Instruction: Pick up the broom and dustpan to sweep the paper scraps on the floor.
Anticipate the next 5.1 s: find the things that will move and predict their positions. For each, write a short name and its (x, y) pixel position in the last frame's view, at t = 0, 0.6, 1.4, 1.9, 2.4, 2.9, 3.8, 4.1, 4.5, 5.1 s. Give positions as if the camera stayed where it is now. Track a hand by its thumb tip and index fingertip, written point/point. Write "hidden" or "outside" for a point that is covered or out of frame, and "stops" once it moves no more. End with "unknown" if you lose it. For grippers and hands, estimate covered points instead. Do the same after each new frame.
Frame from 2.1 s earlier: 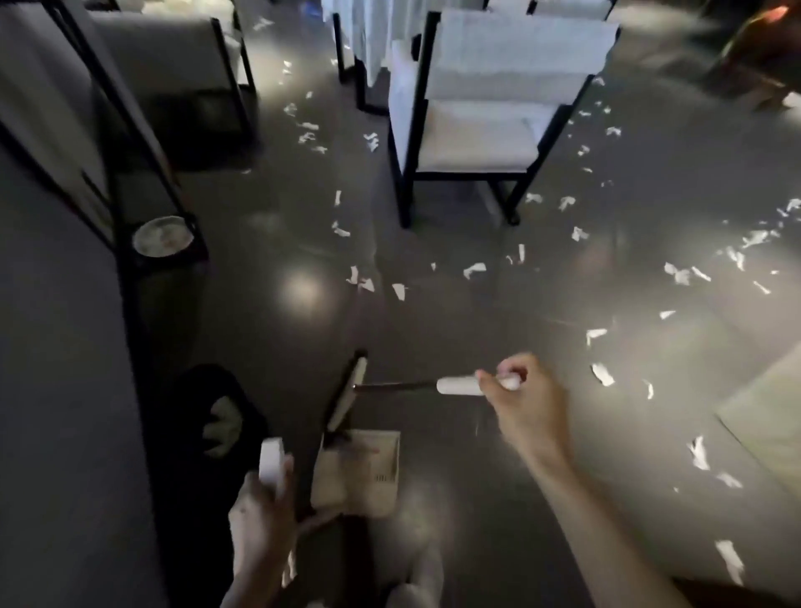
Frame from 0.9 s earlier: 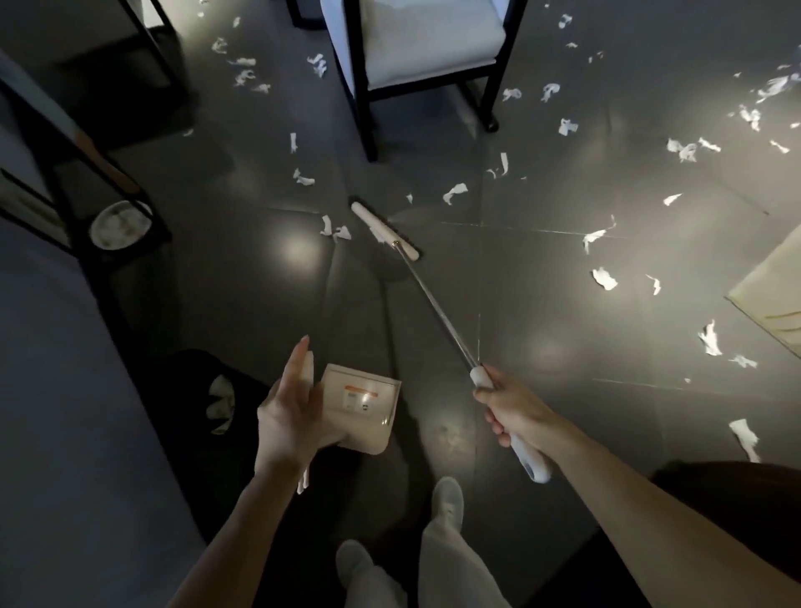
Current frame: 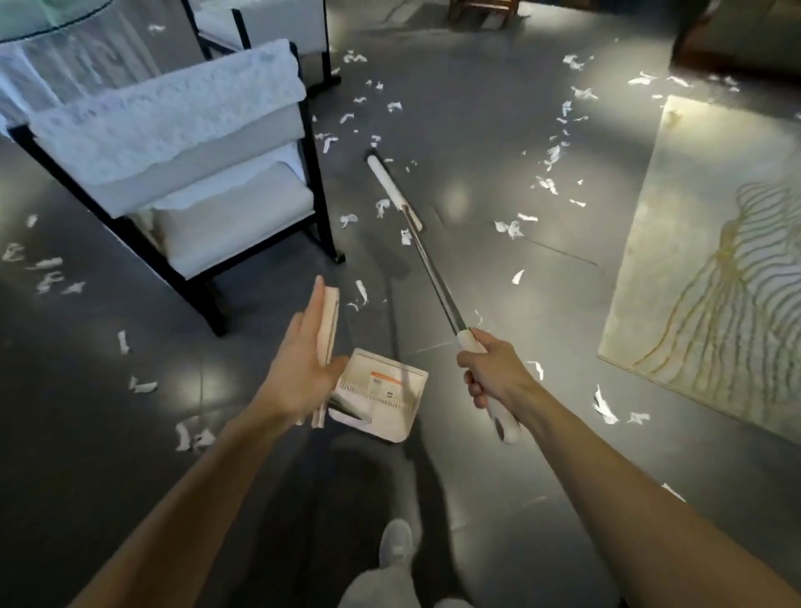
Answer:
long-handled broom: (432, 276) (499, 62) outside outside outside outside outside outside outside outside
long-handled beige dustpan: (378, 395) (474, 122) (467, 5) outside outside outside outside outside outside outside
left hand: (343, 349)/(318, 276) (431, 73)/(427, 56) outside outside outside outside outside outside outside outside
right hand: (460, 356)/(459, 329) (517, 118)/(516, 109) (502, 9)/(499, 9) outside outside outside outside outside outside outside

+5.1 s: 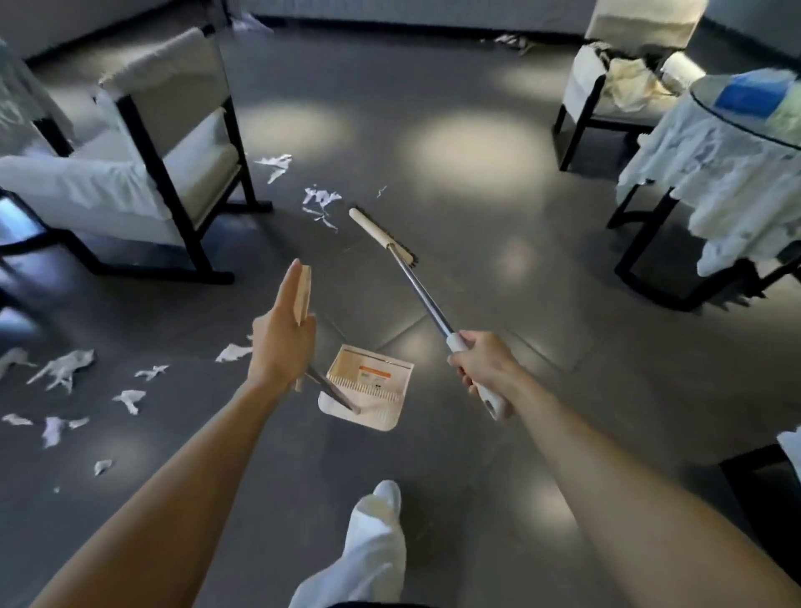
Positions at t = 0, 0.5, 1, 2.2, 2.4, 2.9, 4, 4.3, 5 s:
long-handled broom: (419, 291) (434, 124) (411, 50) (305, 3) outside outside outside (32, 7) outside
long-handled beige dustpan: (367, 387) (396, 166) (407, 85) (316, 13) (292, 2) outside (87, 0) (61, 8) (18, 12)
left hand: (307, 314)/(295, 257) (369, 119)/(362, 85) (376, 54)/(369, 29) outside outside outside outside (57, 10)/(37, 2) (19, 13)/outside
right hand: (455, 361)/(448, 353) (463, 156)/(459, 155) (434, 71)/(428, 65) (326, 10)/(321, 12) (300, 2)/(294, 1) outside outside/(81, 0) (51, 4)/(51, 10) outside/(0, 17)

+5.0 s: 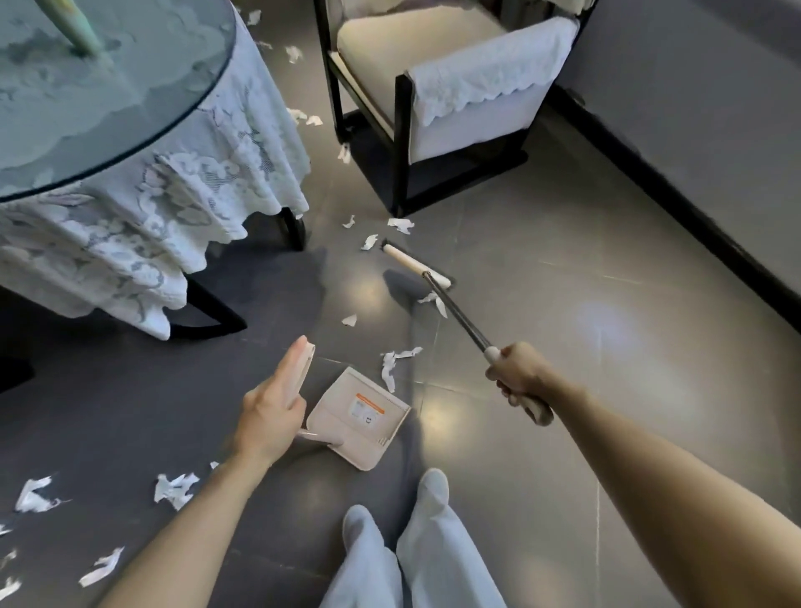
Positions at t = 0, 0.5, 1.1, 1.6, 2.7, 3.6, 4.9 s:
long-handled broom: (458, 316) (445, 355) (402, 358) (385, 355) (411, 180) (374, 131) (338, 302)
long-handled beige dustpan: (358, 417) (355, 398) (343, 412) (330, 391) (352, 227) (324, 165) (293, 366)
twisted white paper scrap: (393, 365) (393, 365) (339, 394) (322, 377) hidden hidden hidden
left hand: (288, 402)/(300, 336) (296, 390)/(300, 330) (294, 391)/(289, 328) (263, 373)/(251, 317) (298, 218)/(294, 166) (272, 159)/(259, 111) (234, 399)/(198, 345)
right hand: (496, 369)/(496, 380) (478, 425)/(483, 434) (469, 424)/(467, 435) (441, 399)/(420, 378) (448, 205)/(442, 212) (421, 151)/(404, 149) (401, 321)/(372, 308)

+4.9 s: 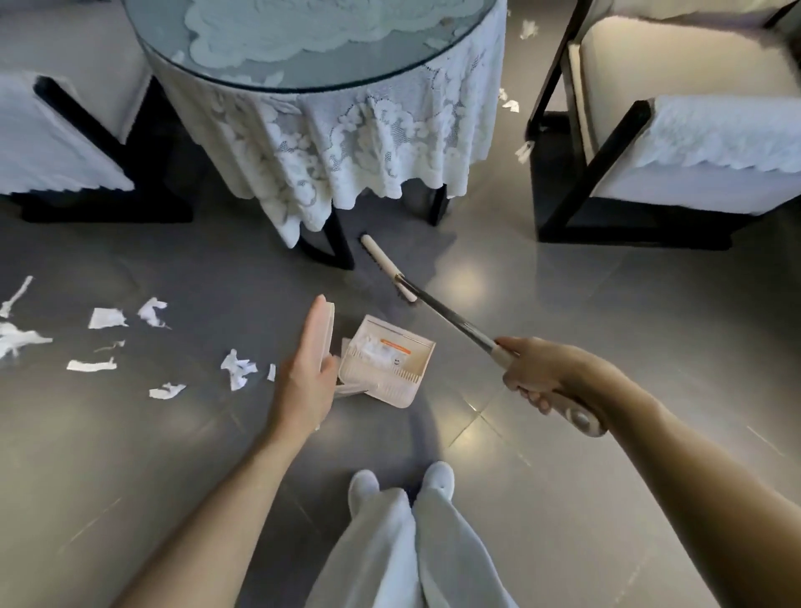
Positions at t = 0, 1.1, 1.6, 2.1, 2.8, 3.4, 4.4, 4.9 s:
long-handled broom: (457, 321) (248, 482) (156, 395) (151, 439) (157, 447) (29, 392) outside outside
long-handled beige dustpan: (387, 361) (183, 539) (94, 525) (83, 494) (100, 495) outside outside outside
ragged white paper scrap: (153, 312) (153, 312) (153, 312) (153, 312) (153, 312) (153, 312) (153, 312) outside
left hand: (324, 361)/(320, 298) (112, 563)/(75, 499) (12, 558)/outside outside (1, 499)/outside outside outside outside
right hand: (511, 379)/(485, 344) (323, 527)/(304, 494) (216, 419)/(215, 402) (228, 425)/(204, 423) (224, 457)/(217, 448) (91, 418)/(90, 392) outside outside

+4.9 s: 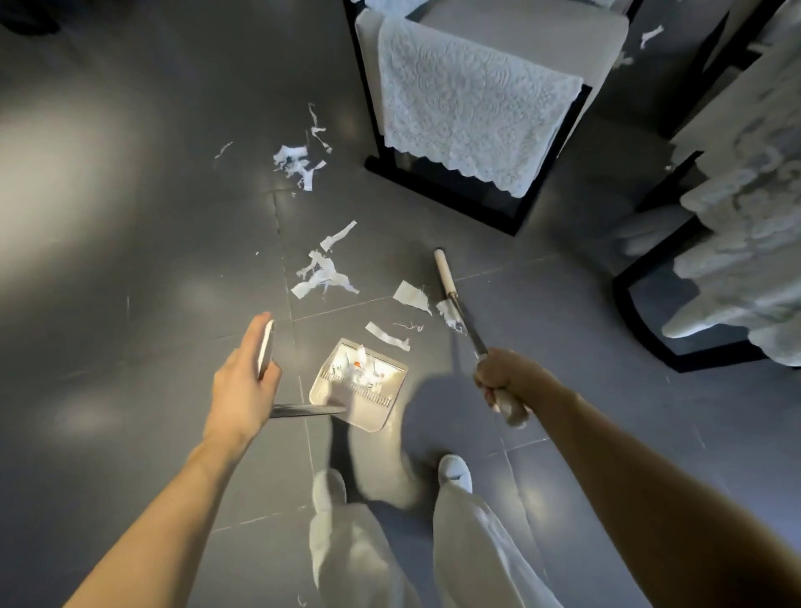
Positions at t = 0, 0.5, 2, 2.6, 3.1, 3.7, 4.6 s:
long-handled broom: (468, 326) (358, 372) (220, 244) (276, 221) (229, 269) (206, 209) (121, 167)
long-handled beige dustpan: (358, 385) (280, 361) (157, 250) (173, 242) (190, 243) (119, 215) (102, 172)
large crumpled paper scrap: (323, 276) (323, 276) hidden (175, 217) (151, 208) (120, 196) hidden
left hand: (267, 363)/(273, 316) (241, 302)/(254, 254) (128, 215)/(115, 165) (141, 206)/(145, 161) (157, 191)/(163, 147) (67, 184)/(65, 135) (28, 148)/(15, 105)
right hand: (486, 381)/(479, 386) (415, 424)/(399, 403) (267, 262)/(259, 250) (288, 271)/(300, 265) (247, 316)/(252, 304) (224, 259)/(217, 242) (148, 185)/(155, 192)

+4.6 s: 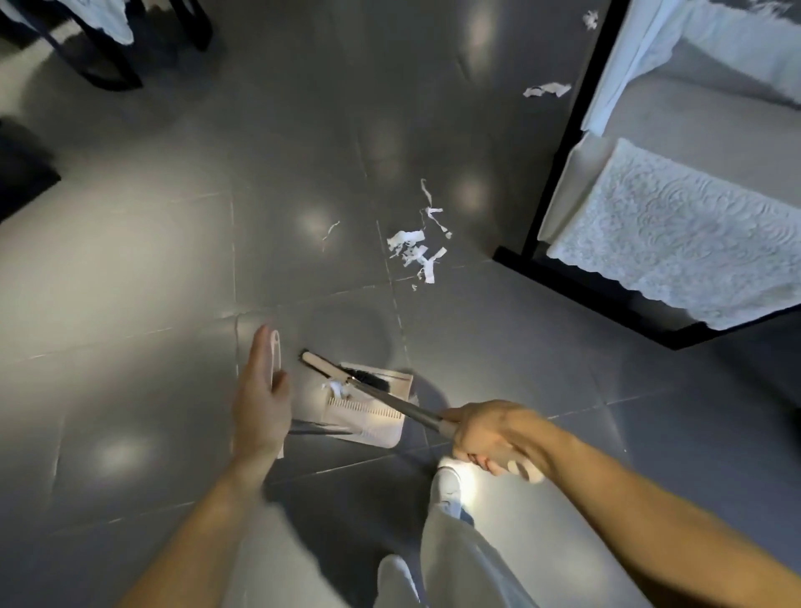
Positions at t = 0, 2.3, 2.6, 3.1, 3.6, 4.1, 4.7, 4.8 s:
long-handled broom: (400, 406) (410, 133) (363, 134) (260, 109) (234, 132) (248, 114) (406, 106) (426, 114)
long-handled beige dustpan: (367, 405) (365, 146) (332, 147) (214, 144) (177, 156) (194, 123) (334, 104) (353, 110)
clump of shredded paper: (416, 253) (378, 232) (348, 234) (297, 231) (265, 252) (278, 210) (385, 215) (399, 221)
left hand: (278, 376)/(268, 324) (319, 103)/(314, 68) (295, 107)/(294, 68) (169, 113)/(166, 74) (122, 123)/(115, 90) (166, 94)/(160, 54) (305, 66)/(315, 28) (325, 68)/(337, 30)
right hand: (464, 457)/(445, 443) (426, 155)/(424, 162) (390, 157)/(385, 160) (279, 144)/(279, 145) (247, 165)/(244, 164) (257, 141)/(269, 140) (400, 139)/(406, 144) (417, 147)/(422, 155)

